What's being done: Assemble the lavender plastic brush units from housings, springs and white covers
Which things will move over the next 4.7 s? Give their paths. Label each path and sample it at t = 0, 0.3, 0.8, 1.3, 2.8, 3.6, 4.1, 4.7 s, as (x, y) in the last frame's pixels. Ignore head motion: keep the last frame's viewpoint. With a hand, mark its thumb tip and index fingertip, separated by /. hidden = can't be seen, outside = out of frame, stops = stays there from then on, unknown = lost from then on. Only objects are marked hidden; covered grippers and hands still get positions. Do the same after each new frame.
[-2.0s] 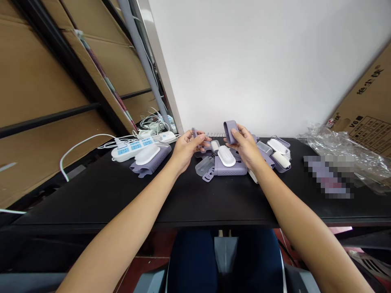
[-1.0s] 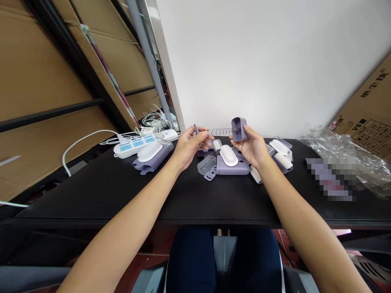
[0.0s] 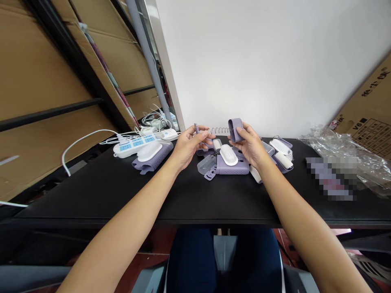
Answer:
short lavender end housing: (235, 129) (234, 130) (232, 130) (240, 128) (246, 128) (243, 129) stops
metal spring with lavender end plate: (213, 130) (214, 132) (213, 132) (218, 132) (225, 134) (222, 133) stops
lavender housing with white brush: (153, 155) (153, 155) (153, 155) (153, 155) (190, 157) (187, 154) (187, 155) (182, 152)
left hand: (209, 132)/(206, 130) (210, 133)/(207, 131) (210, 134)/(207, 133) (196, 124)/(196, 130) (195, 140)/(194, 149) (181, 137)/(189, 145) (178, 137)/(186, 146) (183, 140)/(179, 136)
right hand: (236, 126)/(238, 123) (234, 128)/(235, 124) (232, 128)/(234, 123) (237, 125)/(238, 126) (244, 125)/(245, 127) (243, 124)/(243, 130) stops

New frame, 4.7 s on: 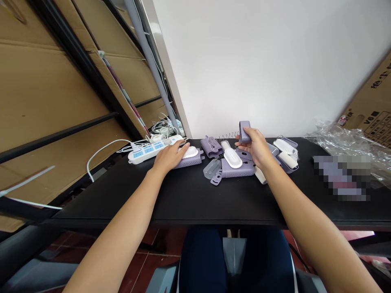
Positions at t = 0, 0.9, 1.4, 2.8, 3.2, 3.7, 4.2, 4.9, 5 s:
short lavender end housing: (244, 131) (246, 128) (243, 130) (224, 137) (223, 139) (221, 139) (218, 140) (206, 134) (198, 135)
lavender housing with white brush: (188, 155) (194, 145) (199, 147) (206, 148) (205, 149) (204, 148) (202, 149) (192, 144) (186, 144)
left hand: (189, 144)/(186, 141) (200, 154)/(196, 131) (204, 157)/(202, 134) (210, 156)/(208, 135) (211, 156)/(209, 134) (210, 154)/(208, 134) (210, 154)/(209, 133) (203, 151)/(197, 129) (198, 150)/(189, 130)
right hand: (244, 127)/(244, 131) (246, 123)/(245, 129) (241, 126)/(243, 130) (221, 139)/(226, 132) (218, 142)/(224, 133) (217, 142)/(222, 131) (214, 145)/(216, 136) (224, 137)/(226, 127) (230, 134)/(230, 127)

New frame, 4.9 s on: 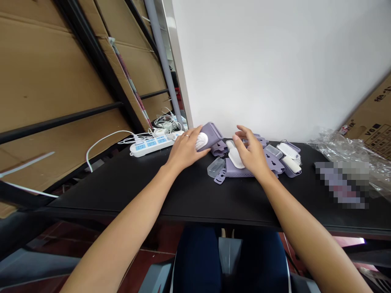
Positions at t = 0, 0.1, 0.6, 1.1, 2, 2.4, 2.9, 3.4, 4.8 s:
short lavender end housing: (212, 133) (203, 133) (193, 141) (192, 142) (189, 143) stops
lavender housing with white brush: (201, 141) (194, 141) (183, 147) (175, 152) stops
slotted lavender housing: (219, 149) (219, 149) (219, 149) (219, 149) (208, 150) (209, 150) (209, 148) (207, 152) (208, 154)
white roller insert: (230, 145) (230, 145) (230, 145) (230, 145) (230, 145) (230, 145) (230, 145) (230, 145) (229, 134)
left hand: (208, 149)/(203, 127) (202, 148)/(195, 127) (192, 148)/(182, 138) (206, 142)/(205, 136) (212, 151)/(216, 144) (213, 154)/(214, 142) (210, 155)/(209, 135) (216, 149)/(215, 141) (219, 131)/(214, 122)
right hand: (233, 137)/(234, 127) (238, 134)/(238, 127) (243, 135)/(241, 131) (232, 154)/(232, 143) (239, 148)/(239, 149) (232, 153)/(232, 148) (238, 158)/(232, 153) (253, 135)/(250, 131) (222, 136)/(230, 135)

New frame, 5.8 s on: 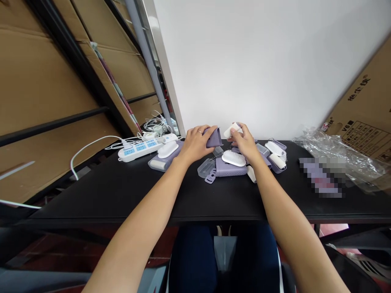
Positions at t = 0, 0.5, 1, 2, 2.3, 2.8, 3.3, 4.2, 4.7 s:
slotted lavender housing: (213, 138) (215, 136) (216, 135) (219, 137) (219, 138) (218, 139) (219, 137) (198, 129) (215, 134)
white roller insert: (232, 130) (229, 133) (228, 131) (230, 132) (229, 131) (228, 132) (228, 130) (202, 121) (224, 129)
clear plastic cap: (206, 168) (206, 168) (206, 168) (206, 168) (206, 168) (206, 168) (206, 168) (199, 170) (237, 132)
left hand: (212, 145)/(216, 127) (215, 143)/(222, 124) (215, 143)/(222, 124) (223, 147)/(222, 122) (223, 148)/(222, 123) (223, 148)/(222, 124) (221, 147)/(221, 123) (205, 134)/(192, 119) (220, 142)/(213, 121)
right hand: (230, 127)/(232, 124) (227, 131)/(228, 126) (226, 134)/(225, 125) (229, 129)/(229, 123) (228, 131)/(228, 123) (225, 134)/(224, 125) (227, 130)/(225, 121) (207, 171)/(196, 167) (235, 124)/(234, 123)

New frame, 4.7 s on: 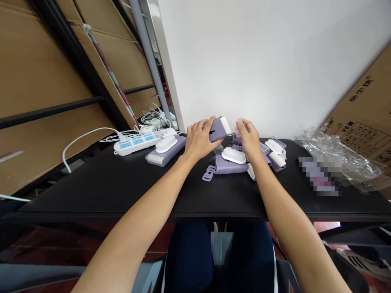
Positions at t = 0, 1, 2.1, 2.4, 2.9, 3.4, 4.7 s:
slotted lavender housing: (216, 130) (221, 133) (220, 132) (205, 127) (196, 133) stops
white roller insert: (225, 125) (231, 128) (230, 125) (207, 113) hidden hidden hidden
clear plastic cap: (238, 129) (233, 128) (230, 125) (207, 113) hidden hidden hidden
left hand: (220, 139)/(214, 117) (224, 141)/(220, 119) (224, 141)/(220, 118) (214, 127)/(199, 112) (186, 117)/(198, 124) (186, 124)/(196, 128) (188, 122)/(196, 127)
right hand: (237, 120)/(236, 120) (232, 124)/(232, 120) (228, 126)/(229, 121) (230, 129)/(229, 127) (225, 149)/(225, 149) (228, 156)/(225, 156) (234, 139)/(233, 143)

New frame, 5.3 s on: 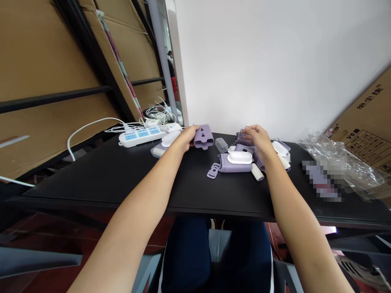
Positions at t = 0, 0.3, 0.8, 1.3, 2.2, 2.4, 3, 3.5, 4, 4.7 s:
slotted lavender housing: (203, 137) (203, 146) (203, 139) stops
small perforated lavender plate: (213, 171) (213, 171) (213, 169) (210, 171) (210, 166) (210, 164) (224, 127) stops
thin metal coil spring: (244, 132) (255, 128) (265, 120) (261, 118) (255, 120) (253, 122) (230, 134) stops
left hand: (201, 127)/(202, 130) (205, 139)/(201, 136) (213, 174)/(215, 164) (207, 171)/(209, 166) (209, 169)/(207, 165) (207, 164)/(208, 161) (224, 131)/(224, 126) (225, 130)/(228, 130) (226, 130)/(226, 122) (224, 135)/(228, 125)
right hand: (244, 128)/(247, 132) (258, 122)/(260, 123) (263, 121)/(268, 117) (259, 117)/(261, 118) (254, 118)/(254, 117) (251, 119)/(249, 120) (225, 138)/(228, 134) (229, 132)/(228, 132) stops

